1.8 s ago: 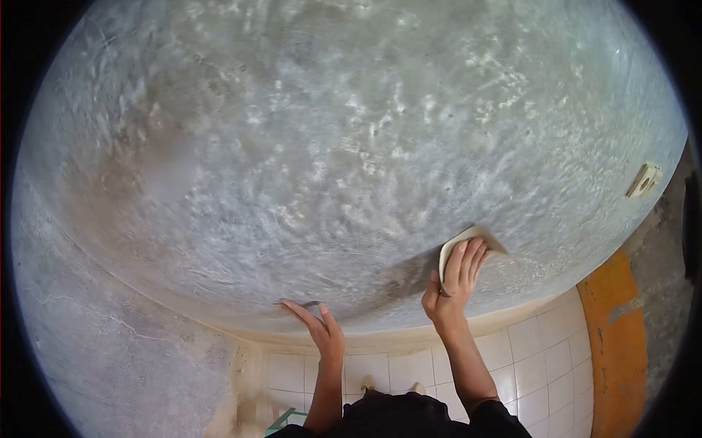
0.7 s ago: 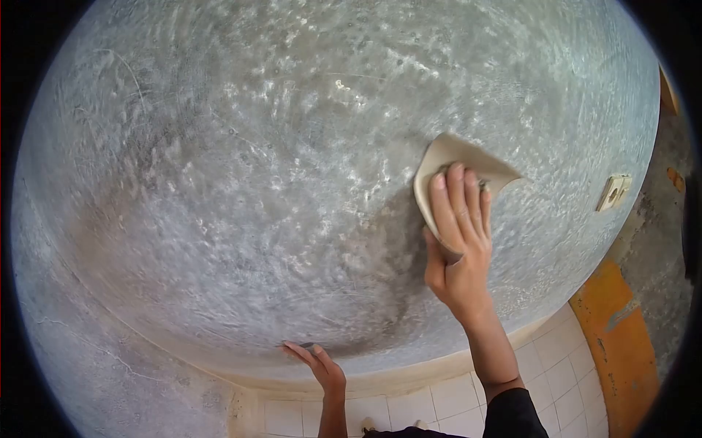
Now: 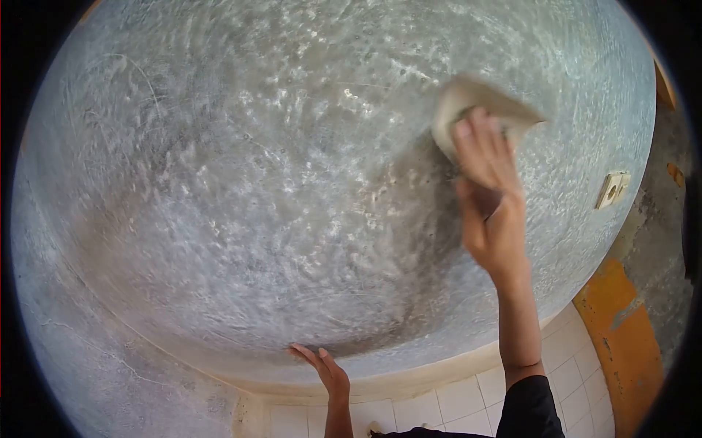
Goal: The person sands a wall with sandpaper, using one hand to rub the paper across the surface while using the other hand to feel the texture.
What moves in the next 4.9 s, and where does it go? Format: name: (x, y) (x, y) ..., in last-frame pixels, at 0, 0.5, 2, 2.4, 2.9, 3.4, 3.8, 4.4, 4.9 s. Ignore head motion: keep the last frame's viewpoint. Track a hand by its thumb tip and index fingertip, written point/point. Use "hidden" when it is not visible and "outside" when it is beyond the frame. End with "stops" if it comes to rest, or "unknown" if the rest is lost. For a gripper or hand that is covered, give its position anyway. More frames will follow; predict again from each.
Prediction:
sheet of sandpaper: (480, 126) (483, 111) (315, 265) (305, 253) (292, 250) (251, 251) (251, 239) (252, 282) (242, 264)
left hand: (321, 351)/(295, 345) (321, 351)/(293, 344) (283, 365)/(247, 356) (293, 356)/(254, 347) (300, 354)/(256, 346) (299, 354)/(257, 346) (295, 353)/(256, 346) (259, 348)/(290, 362) (248, 345)/(287, 357)
right hand: (456, 184)/(444, 134) (452, 184)/(437, 130) (320, 287)/(297, 256) (296, 288)/(281, 253) (289, 291)/(267, 253) (256, 292)/(233, 254) (251, 287)/(227, 248) (262, 307)/(237, 273) (250, 296)/(225, 260)

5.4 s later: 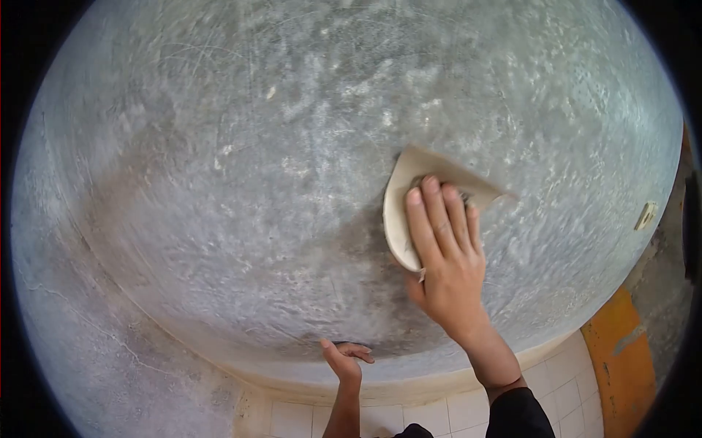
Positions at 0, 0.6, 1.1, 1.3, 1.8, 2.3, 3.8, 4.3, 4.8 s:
sheet of sandpaper: (432, 200) (420, 250) (415, 249) (418, 214) (424, 227) (422, 230) (545, 99) (567, 107) (517, 168)
left hand: (321, 342)/(364, 354) (317, 342)/(362, 356) (318, 341)/(362, 354) (319, 341)/(361, 354) (320, 339)/(361, 355) (321, 337)/(362, 354) (315, 340)/(355, 343) (330, 348)/(365, 350) (544, 345)/(539, 286)
right hand: (415, 258)/(407, 202) (411, 284)/(403, 238) (404, 287)/(394, 241) (401, 267)/(398, 217) (400, 277)/(406, 230) (405, 282)/(406, 226) (502, 140)/(518, 88) (552, 149)/(561, 97) (528, 219)/(517, 187)

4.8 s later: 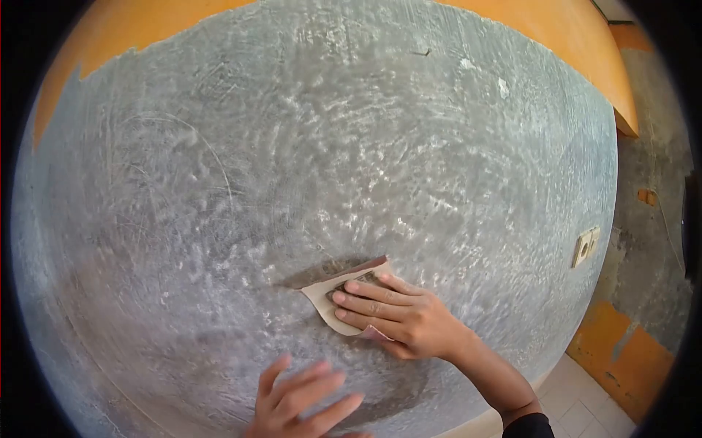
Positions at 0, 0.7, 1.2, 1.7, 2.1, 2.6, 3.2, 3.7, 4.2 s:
sheet of sandpaper: (351, 296) (378, 224) (315, 18) (323, 17) (214, 30) (190, 38) (247, 29) (278, 24) (304, 14)
left hand: (365, 428)/(348, 388) (388, 258)/(392, 208) (382, 49)/(344, 12) (374, 38)/(334, 6) (263, 29)/(227, 13) (242, 31)/(201, 21) (277, 39)/(246, 9) (312, 51)/(292, 17) (356, 45)/(335, 13)
right hand: (369, 332)/(347, 312) (483, 362)/(489, 347) (455, 380)/(477, 353) (438, 401)/(436, 395) (431, 395)/(420, 401) (433, 394)/(422, 401) (425, 407)/(417, 407) (432, 406)/(421, 409) (433, 405)/(424, 406)

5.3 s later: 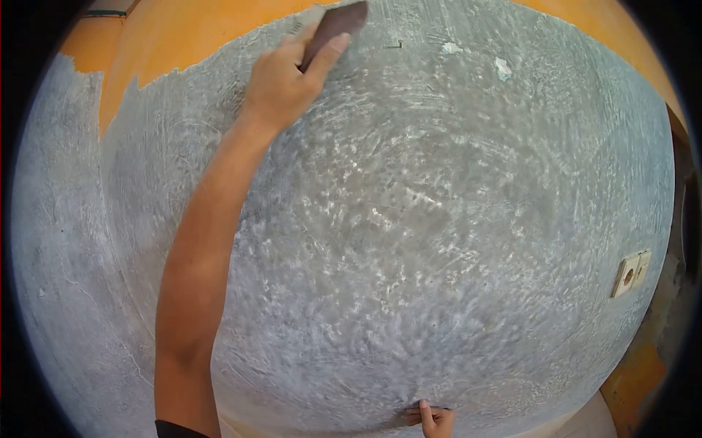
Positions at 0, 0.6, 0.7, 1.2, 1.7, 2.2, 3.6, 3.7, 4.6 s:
sheet of sandpaper: (326, 32) (304, 25) (308, 27) (311, 38) (296, 32) (249, 46) (198, 65) (198, 64) (205, 61)
left hand: (330, 36)/(304, 54) (332, 42)/(314, 23) (333, 39)/(310, 19) (325, 46)/(305, 46) (318, 46)/(298, 68) (279, 51)/(264, 72) (210, 66)/(203, 86) (212, 66)/(208, 85) (218, 63)/(213, 80)
right hand: (422, 405)/(413, 412) (425, 405)/(412, 411) (425, 405)/(413, 412) (426, 406)/(415, 412) (424, 409)/(416, 415) (426, 406)/(415, 414) (442, 401)/(418, 411) stops

